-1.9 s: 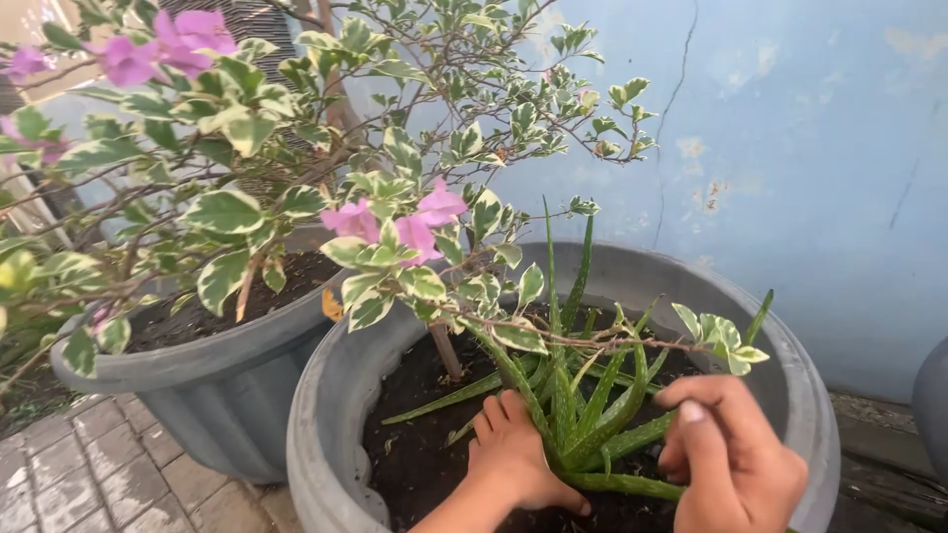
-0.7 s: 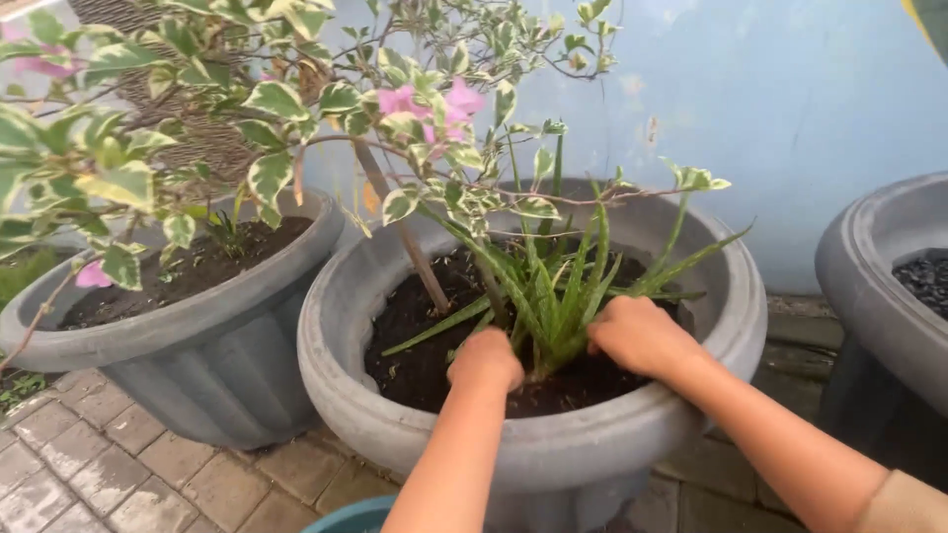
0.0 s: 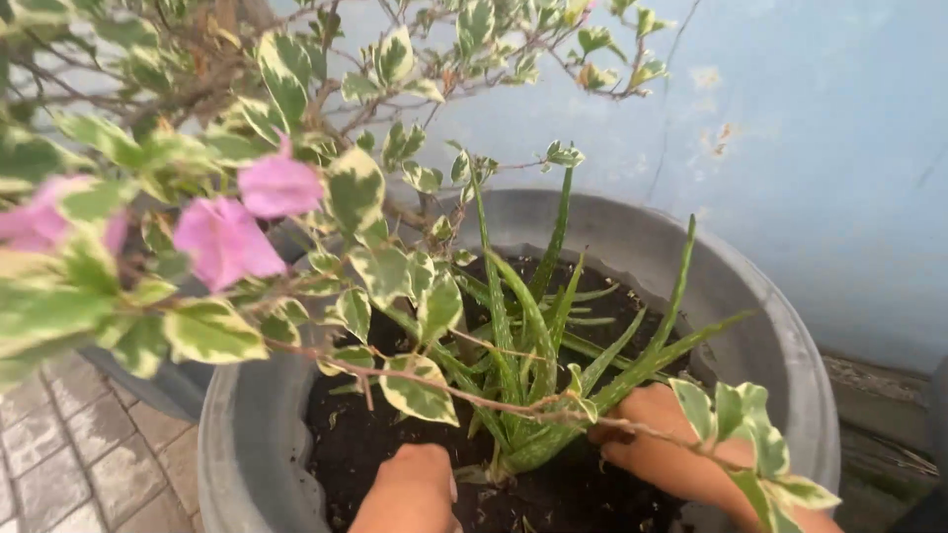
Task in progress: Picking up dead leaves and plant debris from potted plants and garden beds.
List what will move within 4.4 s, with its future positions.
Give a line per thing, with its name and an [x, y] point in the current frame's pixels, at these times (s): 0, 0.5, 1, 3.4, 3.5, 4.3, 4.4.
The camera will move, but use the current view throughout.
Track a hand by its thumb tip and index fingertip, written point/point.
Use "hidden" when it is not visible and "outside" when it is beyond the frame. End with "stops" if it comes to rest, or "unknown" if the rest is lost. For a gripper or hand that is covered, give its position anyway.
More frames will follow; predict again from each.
left hand: outside/[437, 507] [455, 527]/[439, 501] [402, 463]/[396, 455] [357, 426]/[367, 416] [350, 436]/[362, 429] [361, 494]/[366, 449] [351, 470]/[364, 440]
right hand: [611, 451]/[594, 439] [563, 526]/[546, 501] outside outside outside outside outside

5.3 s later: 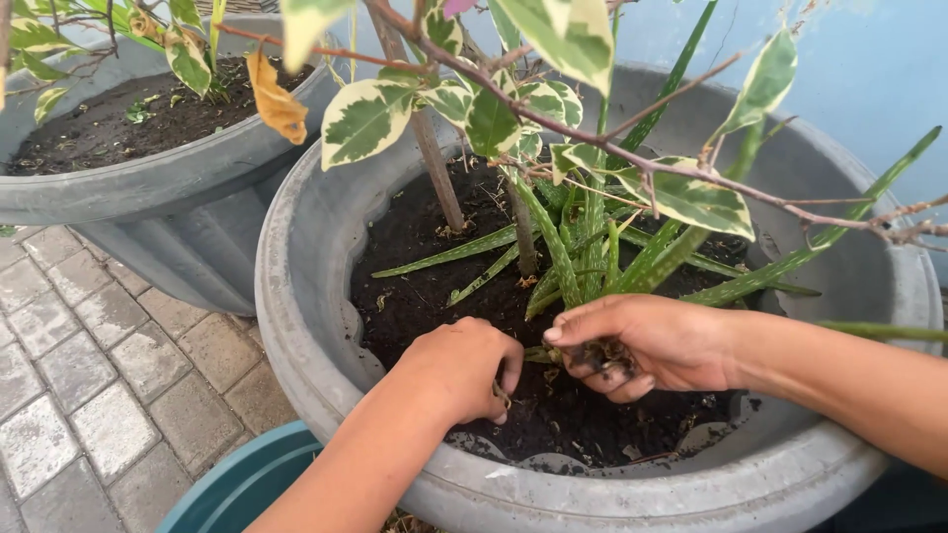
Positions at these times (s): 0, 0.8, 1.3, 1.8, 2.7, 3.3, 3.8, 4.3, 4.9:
handful of dead leaves and debris: [600, 357] hidden hidden hidden [739, 399] hidden hidden hidden hidden
left hand: [495, 422]/[499, 384] [421, 328]/[411, 326] [450, 446]/[410, 410] [537, 318]/[521, 341] [519, 281]/[526, 317] [546, 262]/[553, 285] [559, 276]/[554, 301] [576, 356]/[572, 374] [770, 384]/[762, 391]
right hand: [567, 339]/[590, 357] [569, 397]/[570, 383] [560, 416]/[576, 411] [593, 416]/[568, 422] [705, 410]/[742, 400] [763, 330]/[791, 325] [787, 350]/[801, 331] [780, 331]/[795, 340] [759, 320]/[740, 302]

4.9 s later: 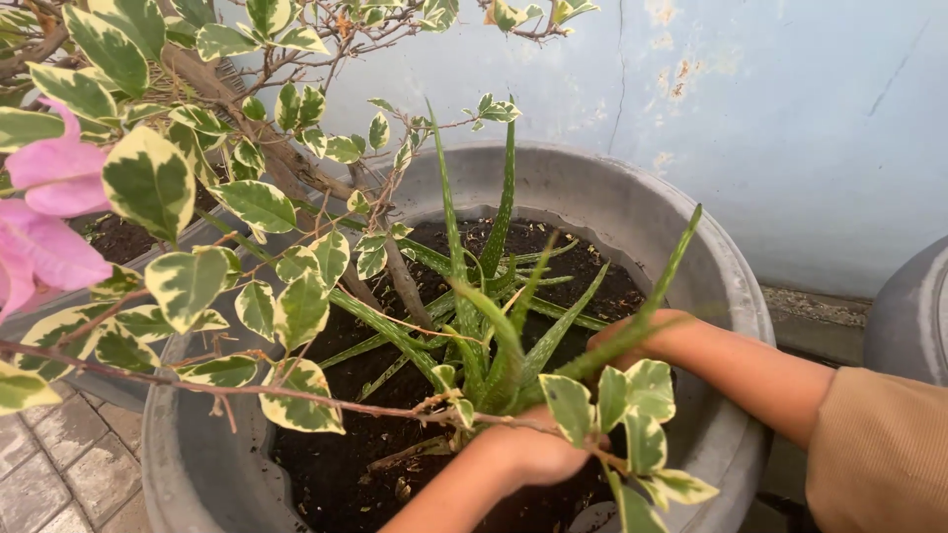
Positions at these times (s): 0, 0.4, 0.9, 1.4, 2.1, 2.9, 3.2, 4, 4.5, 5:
handful of dead leaves and debris: hidden [634, 338] hidden hidden hidden [634, 262] [636, 250] [642, 211] hidden hidden
left hand: [606, 443]/[606, 448] [569, 399]/[532, 335] [528, 365]/[522, 335] [521, 357]/[514, 331] [516, 349]/[523, 334] [511, 351]/[513, 331] [506, 349]/[511, 325] [503, 331]/[511, 308] [499, 335]/[506, 315] [494, 332]/[507, 315]
right hand: [613, 371]/[601, 353] [607, 341]/[617, 355] [638, 367]/[640, 371] [660, 354]/[650, 348] [631, 320]/[644, 308] [614, 256]/[614, 258] [622, 293]/[617, 281] [625, 194]/[636, 209] [588, 256]/[592, 252] [593, 257]/[601, 256]

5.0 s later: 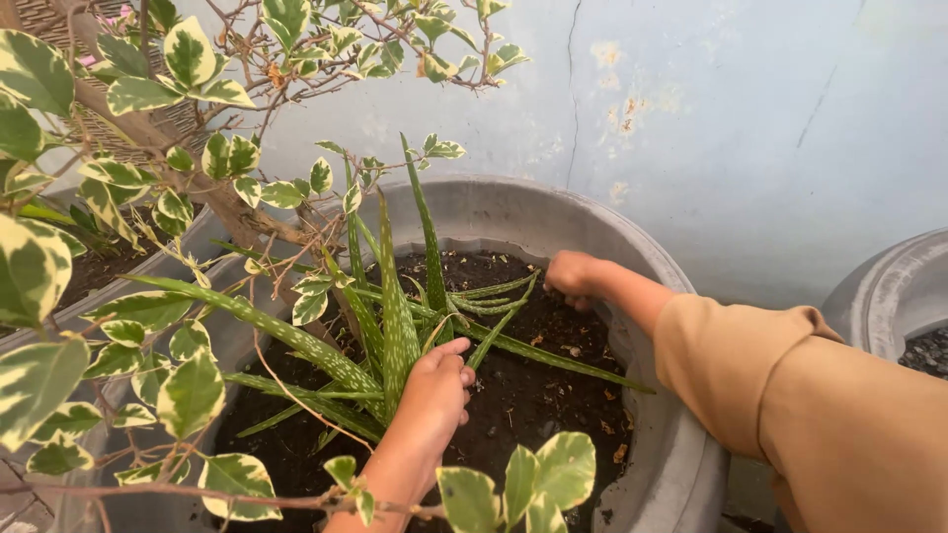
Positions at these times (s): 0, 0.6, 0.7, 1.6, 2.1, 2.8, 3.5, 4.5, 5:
handful of dead leaves and debris: hidden hidden hidden hidden hidden [538, 337] [534, 378] outside outside
left hand: [454, 361]/[469, 343] [460, 355]/[472, 339] [460, 356]/[472, 339] [451, 345]/[463, 339] [464, 350]/[475, 340] [461, 361]/[469, 327] [448, 348]/[485, 306] outside/[92, 513] outside
right hand: [557, 283]/[566, 281] [538, 330]/[533, 319] [540, 342]/[540, 324] [558, 336]/[576, 331] [554, 326]/[562, 332] [565, 321]/[535, 317] [626, 337]/[545, 285] outside/[133, 530] outside

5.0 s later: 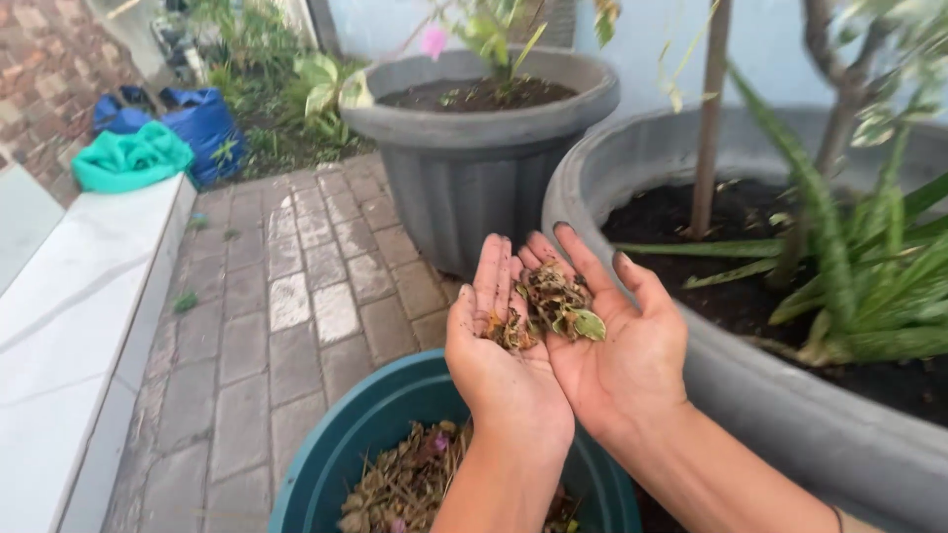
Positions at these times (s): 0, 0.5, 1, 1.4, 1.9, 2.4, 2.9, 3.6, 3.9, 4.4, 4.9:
handful of dead leaves and debris: [547, 306] [464, 346] [427, 405] [423, 410] [427, 420] [422, 422] hidden hidden hidden hidden hidden
left hand: [463, 294]/[498, 240] [401, 346]/[424, 302] [373, 417]/[391, 384] [376, 426]/[390, 394] [381, 437]/[393, 406] [380, 440]/[403, 419] [390, 420]/[401, 405] [509, 324]/[484, 323] [538, 309]/[513, 312] [848, 86]/[828, 81] outside
right hand: [627, 261]/[558, 228] [508, 301]/[461, 283] [455, 353]/[420, 360] [450, 362]/[419, 376] [454, 371]/[427, 388] [459, 379]/[436, 392] [466, 385]/[453, 394] [525, 330]/[520, 319] [575, 297]/[551, 298] outside outside

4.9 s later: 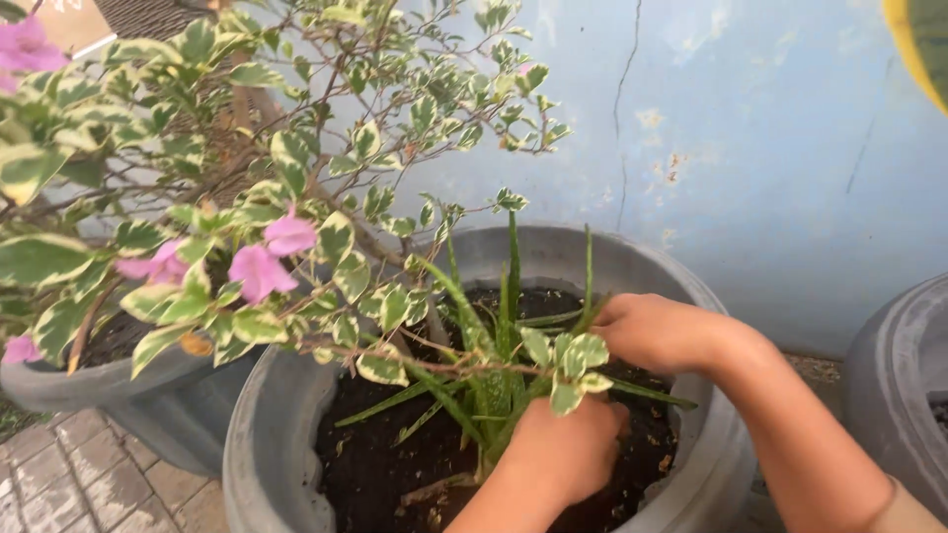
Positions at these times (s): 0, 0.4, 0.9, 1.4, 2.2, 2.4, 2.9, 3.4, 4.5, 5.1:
left hand: [618, 447]/[623, 435] [545, 393]/[537, 399] [544, 415]/[536, 412] [544, 408]/[538, 407] [549, 414]/[541, 409] [548, 426]/[541, 412] [547, 420]/[543, 409] [548, 414]/[550, 411] [533, 401]/[539, 401] [532, 402]/[544, 396]
right hand: [590, 341]/[602, 350] [587, 262]/[587, 263] [577, 285]/[570, 284] [589, 292]/[588, 292] [571, 295]/[558, 290] [577, 284]/[566, 284] [581, 289]/[574, 290] [592, 272]/[588, 270] [606, 292]/[602, 293] [590, 299]/[587, 293]

